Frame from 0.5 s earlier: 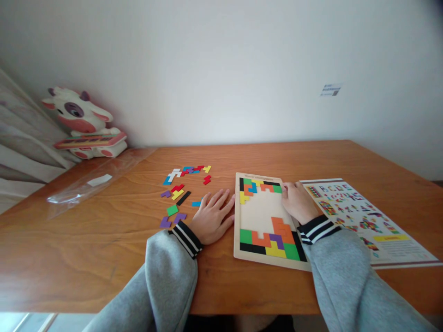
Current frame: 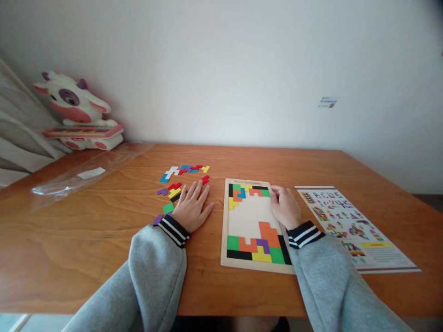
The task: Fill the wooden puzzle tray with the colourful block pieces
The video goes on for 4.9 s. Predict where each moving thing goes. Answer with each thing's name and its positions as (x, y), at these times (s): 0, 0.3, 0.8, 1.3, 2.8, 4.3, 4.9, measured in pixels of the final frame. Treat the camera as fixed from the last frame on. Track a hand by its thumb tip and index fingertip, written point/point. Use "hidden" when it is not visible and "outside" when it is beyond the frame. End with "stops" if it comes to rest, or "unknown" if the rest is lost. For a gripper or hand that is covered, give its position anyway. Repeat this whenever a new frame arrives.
red Z-shaped block: (205, 180) (205, 180) hidden hidden (204, 188) (235, 201) (235, 200)
left hand: (212, 204)/(209, 187) (212, 193)/(212, 181) (219, 206)/(216, 185) (217, 203)/(215, 186) (205, 192)/(203, 181) (229, 211)/(233, 203) (228, 212)/(234, 205)
right hand: (274, 192)/(271, 189) (259, 193)/(255, 183) (245, 194)/(245, 184) (238, 202)/(243, 186) (238, 205)/(246, 183) (239, 212)/(235, 208) (239, 210)/(234, 203)

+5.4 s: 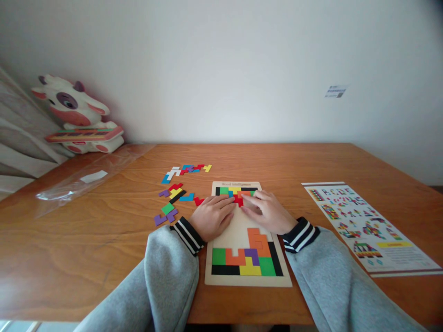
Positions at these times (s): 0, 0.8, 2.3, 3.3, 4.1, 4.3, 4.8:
red Z-shaped block: (199, 201) (199, 201) (199, 201) (207, 204) (230, 235) (232, 236) (239, 237)
left hand: (233, 214)/(240, 207) (194, 193)/(196, 183) (190, 202)/(193, 194) (202, 204)/(209, 198) (232, 247)/(238, 241) (229, 235)/(236, 230) (233, 242)/(241, 238)
right hand: (243, 207)/(240, 197) (248, 200)/(245, 192) (249, 200)/(244, 194) (249, 201)/(243, 195) stops

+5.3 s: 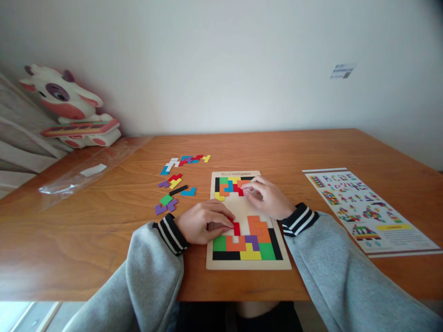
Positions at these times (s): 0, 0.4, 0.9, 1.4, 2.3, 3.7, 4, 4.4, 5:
red Z-shaped block: (235, 228) (233, 227) (233, 235) (227, 211) (231, 222) (230, 233) stops
left hand: (229, 229)/(236, 230) (227, 230)/(232, 232) (228, 231)/(237, 230) (210, 204)/(216, 203) (234, 228)/(236, 221) (219, 214)/(227, 207) (219, 214)/(226, 207) (219, 212)/(224, 208) (168, 187)/(171, 184)

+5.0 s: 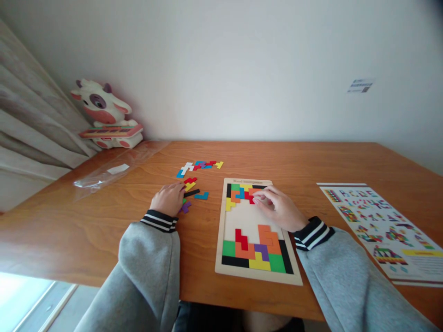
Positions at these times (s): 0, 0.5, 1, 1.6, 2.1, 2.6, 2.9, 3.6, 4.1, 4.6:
purple L-shaped block: (180, 187) (179, 188) (225, 199) (254, 197) (269, 203) (283, 193) (280, 193) (276, 223) (278, 231) (278, 231)
left hand: (183, 190)/(185, 187) (186, 188)/(186, 184) (227, 202)/(231, 199) (253, 202)/(252, 197) (256, 214)/(262, 213) (254, 216)/(257, 217) (254, 216)/(257, 217) (256, 223)/(256, 221) (256, 224)/(255, 222) (258, 227)/(256, 222)
right hand: (256, 200)/(253, 197) (261, 194)/(259, 190) (261, 193)/(258, 189) (259, 202)/(256, 204) (273, 202)/(276, 211) (283, 186)/(293, 195) (278, 187)/(280, 193) (272, 222)/(275, 222) (273, 229)/(275, 227) (272, 226)/(276, 227)

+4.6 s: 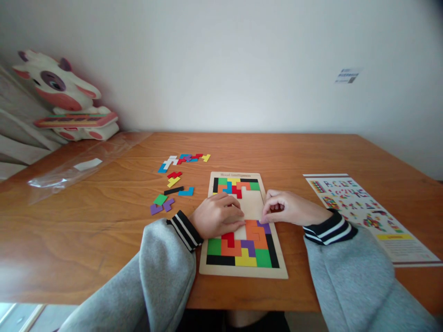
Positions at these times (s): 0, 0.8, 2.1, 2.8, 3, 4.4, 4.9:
yellow T-shaped block: (206, 158) (206, 158) (206, 158) (189, 166) (181, 180) stops
blue L-shaped block: (162, 170) (162, 170) (157, 178) (154, 180) hidden hidden hidden
white T-shaped block: (173, 160) (173, 160) (173, 160) (173, 160) (172, 155) hidden (178, 186)
left hand: (244, 223)/(243, 218) (225, 193)/(226, 185) (207, 169)/(204, 153) (196, 179)/(196, 168) (185, 162)/(180, 154) (185, 194)/(195, 187) (169, 245)/(180, 213)
right hand: (258, 221)/(263, 221) (257, 194)/(262, 201) (254, 193)/(258, 200) (258, 193)/(261, 199) (258, 191)/(262, 199) (260, 189)/(263, 197) (259, 186)/(262, 196)

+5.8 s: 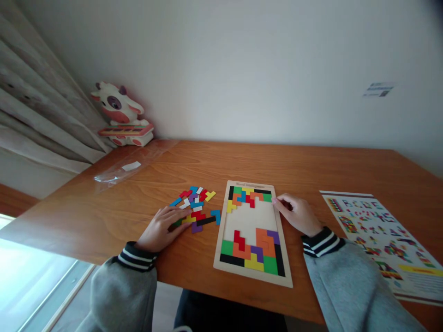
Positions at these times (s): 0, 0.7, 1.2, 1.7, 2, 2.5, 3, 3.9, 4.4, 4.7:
yellow T-shaped block: (189, 219) (194, 219) (236, 203) (236, 201) (237, 201) (243, 203) (250, 199) (259, 198) (258, 202) (257, 202)
left hand: (189, 223)/(193, 211) (193, 222)/(197, 213) (240, 205)/(238, 201) (235, 203)/(236, 195) (237, 203)/(233, 200) (239, 205)/(238, 203) (239, 205)/(241, 200) (234, 202)/(236, 201) stops
right hand: (272, 199)/(275, 207) (273, 201)/(275, 207) (274, 201)/(274, 204) (273, 203)/(272, 206) (273, 203)/(272, 206) (248, 204)/(247, 204) (254, 200)/(251, 192) (262, 199)/(259, 195) (260, 204)/(258, 204) (260, 208)/(256, 207)

